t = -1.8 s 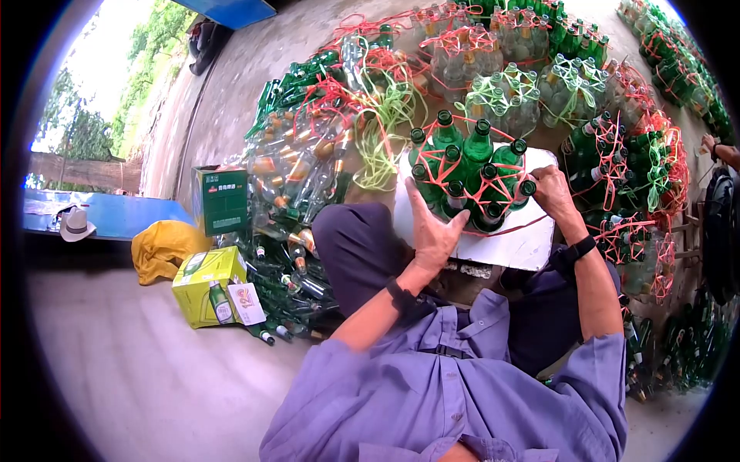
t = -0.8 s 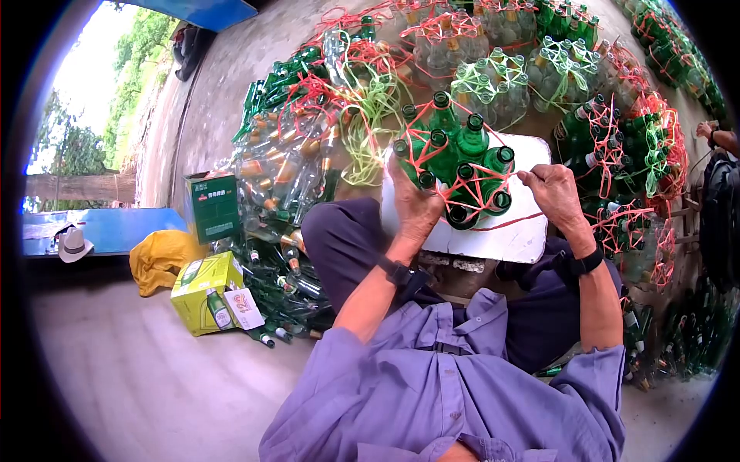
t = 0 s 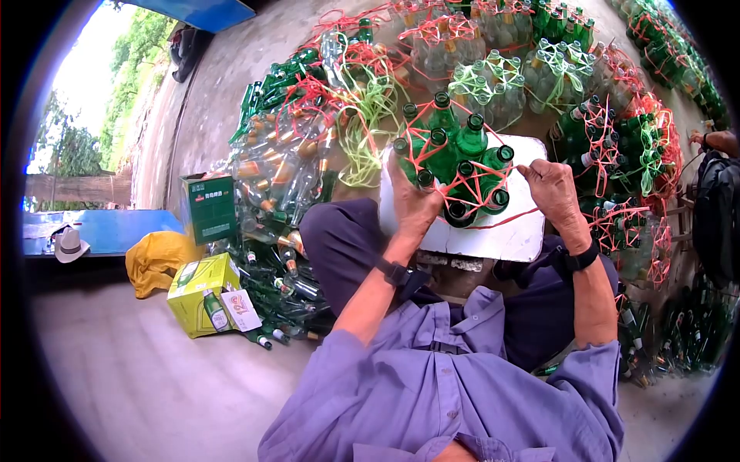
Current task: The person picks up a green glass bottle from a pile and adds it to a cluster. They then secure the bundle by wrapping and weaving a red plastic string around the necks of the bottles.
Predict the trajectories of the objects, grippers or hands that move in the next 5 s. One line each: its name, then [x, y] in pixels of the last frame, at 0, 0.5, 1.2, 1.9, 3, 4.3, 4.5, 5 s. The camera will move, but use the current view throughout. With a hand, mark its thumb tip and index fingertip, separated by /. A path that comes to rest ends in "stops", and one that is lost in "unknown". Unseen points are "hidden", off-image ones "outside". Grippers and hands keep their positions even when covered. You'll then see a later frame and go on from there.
bundle of green glass bottles: [453, 162] [455, 155] [452, 150] [447, 164] [447, 164] [451, 146] [451, 146] [451, 155]
red plastic string: [504, 172] [512, 172] [517, 167] [495, 196] [496, 188] [494, 150] [491, 145] [493, 142]
left hand: [436, 179]/[402, 144] [488, 210]/[501, 174] [501, 206]/[505, 182] [451, 257]/[452, 240] [508, 297]/[525, 276] [499, 191]/[489, 160] [499, 190]/[487, 163] [492, 167]/[481, 147]
right hand: [520, 164]/[537, 177] [521, 166]/[537, 179] [526, 166]/[540, 172] [528, 169]/[540, 177] [529, 167]/[539, 171] [492, 139]/[494, 134] [488, 134]/[491, 133] [484, 139]/[494, 148]

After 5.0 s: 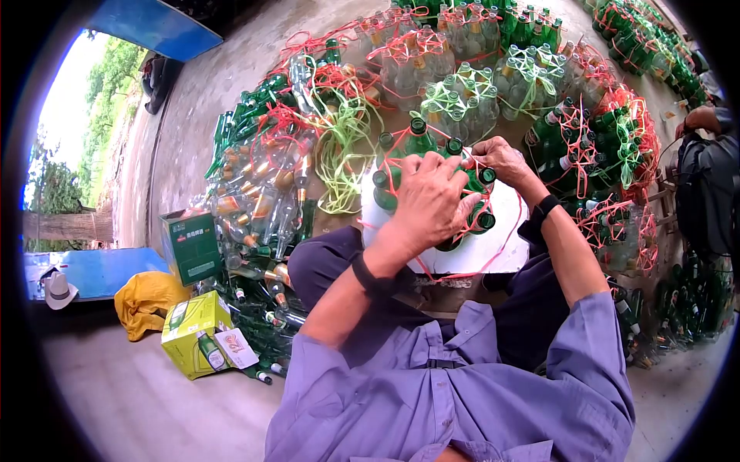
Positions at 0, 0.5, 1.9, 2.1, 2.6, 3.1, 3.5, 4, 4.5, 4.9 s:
red plastic string: [474, 164] [475, 169] [458, 182] [460, 180] [448, 170] [446, 168] [446, 166] [447, 167] [461, 180] [462, 184]
left hand: [476, 192]/[463, 173] [475, 183]/[469, 179] [440, 205]/[436, 202] [443, 190]/[437, 188] [413, 165]/[405, 161] [406, 161]/[404, 159] [405, 157]/[404, 157] [402, 158]/[404, 156] [451, 222]/[402, 186] [461, 236]/[395, 194]
right hand: [463, 161]/[475, 168] [464, 161]/[472, 163] [464, 157]/[477, 167] [465, 157]/[478, 168] [467, 156]/[476, 167] [465, 154]/[474, 168] [467, 155]/[477, 169] [478, 152]/[490, 162] [485, 157]/[494, 171] [487, 159]/[498, 172]

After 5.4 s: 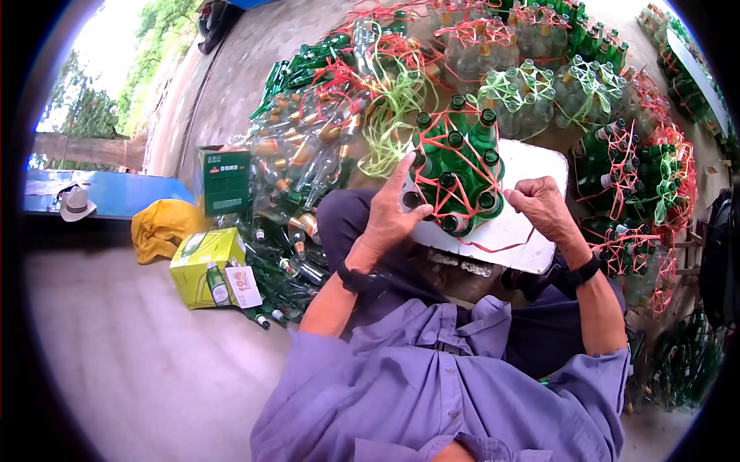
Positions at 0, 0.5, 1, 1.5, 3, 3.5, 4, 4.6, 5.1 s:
red plastic string: [491, 192] [488, 194] [487, 185] [488, 179] [483, 184] [484, 170] [475, 186] [482, 184] [488, 184]
left hand: [429, 206]/[408, 151] [429, 157]/[425, 137] [468, 153]/[469, 147] [465, 148]/[468, 145] [471, 152]/[473, 137] [468, 135]/[463, 130] [432, 172]/[428, 173] [436, 174]/[436, 170] [439, 169]/[435, 167]
right hand: [509, 190]/[523, 210] [505, 193]/[519, 212] [504, 195]/[523, 210] [505, 189]/[519, 208] [499, 195]/[515, 208] [502, 184]/[515, 197] [516, 187]/[527, 203] [522, 179]/[539, 191] [533, 178]/[538, 190]

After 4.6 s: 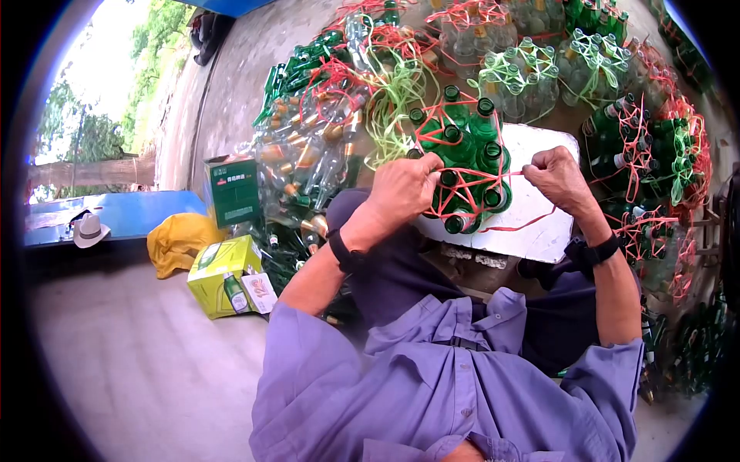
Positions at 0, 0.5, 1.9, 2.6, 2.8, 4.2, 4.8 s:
bundle of green glass bottles: [460, 159] [460, 159] [451, 156] [455, 154] [454, 152] [446, 148] [447, 146]
red plastic string: [486, 178] [493, 178] [529, 198] [510, 185] [515, 186] [486, 145] [498, 137]
left hand: [436, 172]/[436, 167] [438, 166]/[435, 164] [520, 196]/[520, 188] [499, 203]/[502, 181] [500, 202]/[502, 182] [490, 202]/[493, 184] [496, 175]/[487, 160]
right hand: [528, 169]/[548, 181] [541, 167]/[547, 179] [527, 180]/[528, 177] [522, 180]/[543, 191] [528, 182]/[542, 191] [488, 129]/[507, 128] [496, 129]/[495, 141]

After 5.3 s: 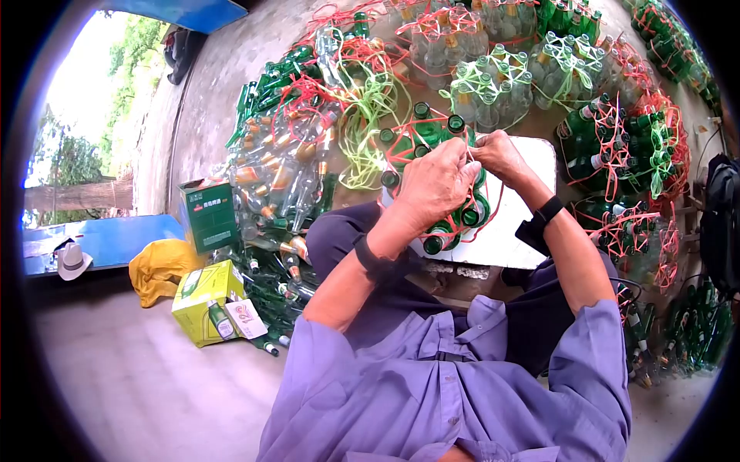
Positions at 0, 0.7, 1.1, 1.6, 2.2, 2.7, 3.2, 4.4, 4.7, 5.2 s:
bundle of green glass bottles: [436, 179] [431, 178] [431, 178] [431, 178] [428, 181] [426, 171] [414, 178] [411, 167] stops
red plastic string: [472, 157] [454, 158] [441, 155] [448, 156] [455, 179] [466, 186] [470, 188] [466, 170] [478, 183] [482, 183]
left hand: [475, 165]/[460, 160] [435, 169]/[426, 158] [404, 155]/[400, 149] [405, 150]/[407, 146] [409, 212]/[381, 191] [379, 180]/[375, 163] [460, 212]/[443, 166] [442, 194]/[440, 159] [441, 193]/[441, 160] [432, 190]/[440, 160]
right hand: [463, 149]/[482, 159] [474, 153]/[480, 160] [465, 149]/[468, 154] [475, 147]/[491, 167] [478, 161]/[499, 186] [486, 187]/[502, 212] [478, 189]/[493, 212] [487, 167]/[505, 174] [499, 190]/[518, 203] [503, 194]/[521, 207]

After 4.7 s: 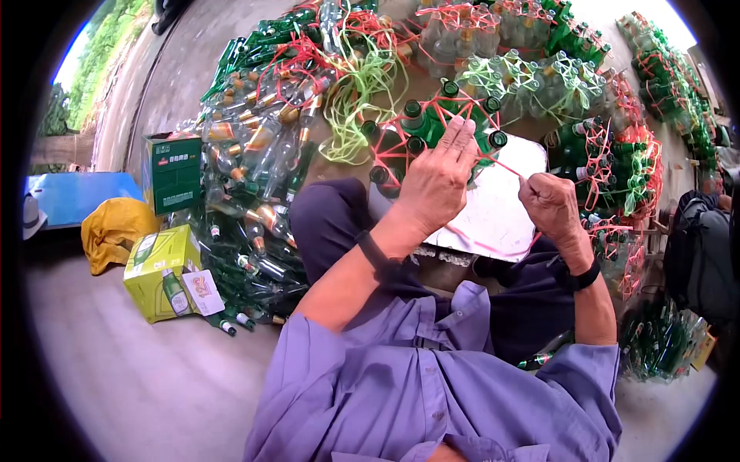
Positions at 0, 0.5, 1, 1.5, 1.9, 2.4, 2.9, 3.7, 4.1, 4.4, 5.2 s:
bundle of green glass bottles: [432, 142] [435, 143] [433, 139] [438, 134] [438, 141] [442, 146] [447, 142] [453, 143] [453, 143] [445, 143] [454, 140]
red plastic string: [503, 167] [501, 169] [492, 130] [490, 127] [491, 124] [490, 127] [488, 126] [477, 123] [476, 124] [483, 128] [485, 178]
left hand: [463, 172]/[472, 139] [459, 166]/[472, 138] [460, 166]/[469, 137] [486, 156]/[485, 140] [486, 150]/[480, 142] [482, 142]/[479, 131] [479, 135]/[477, 126] [448, 118]/[445, 108] [437, 117]/[441, 108] [463, 138]/[452, 121] [385, 132]/[424, 96]
right hand: [522, 177]/[538, 193] [520, 183]/[534, 198] [500, 109]/[519, 123] [495, 122]/[501, 132] [489, 124]/[499, 132] [481, 124]/[501, 139] [488, 117]/[500, 138] [499, 120]/[506, 138] [501, 123]/[503, 135] [511, 127]/[532, 150] [502, 197]/[520, 214]

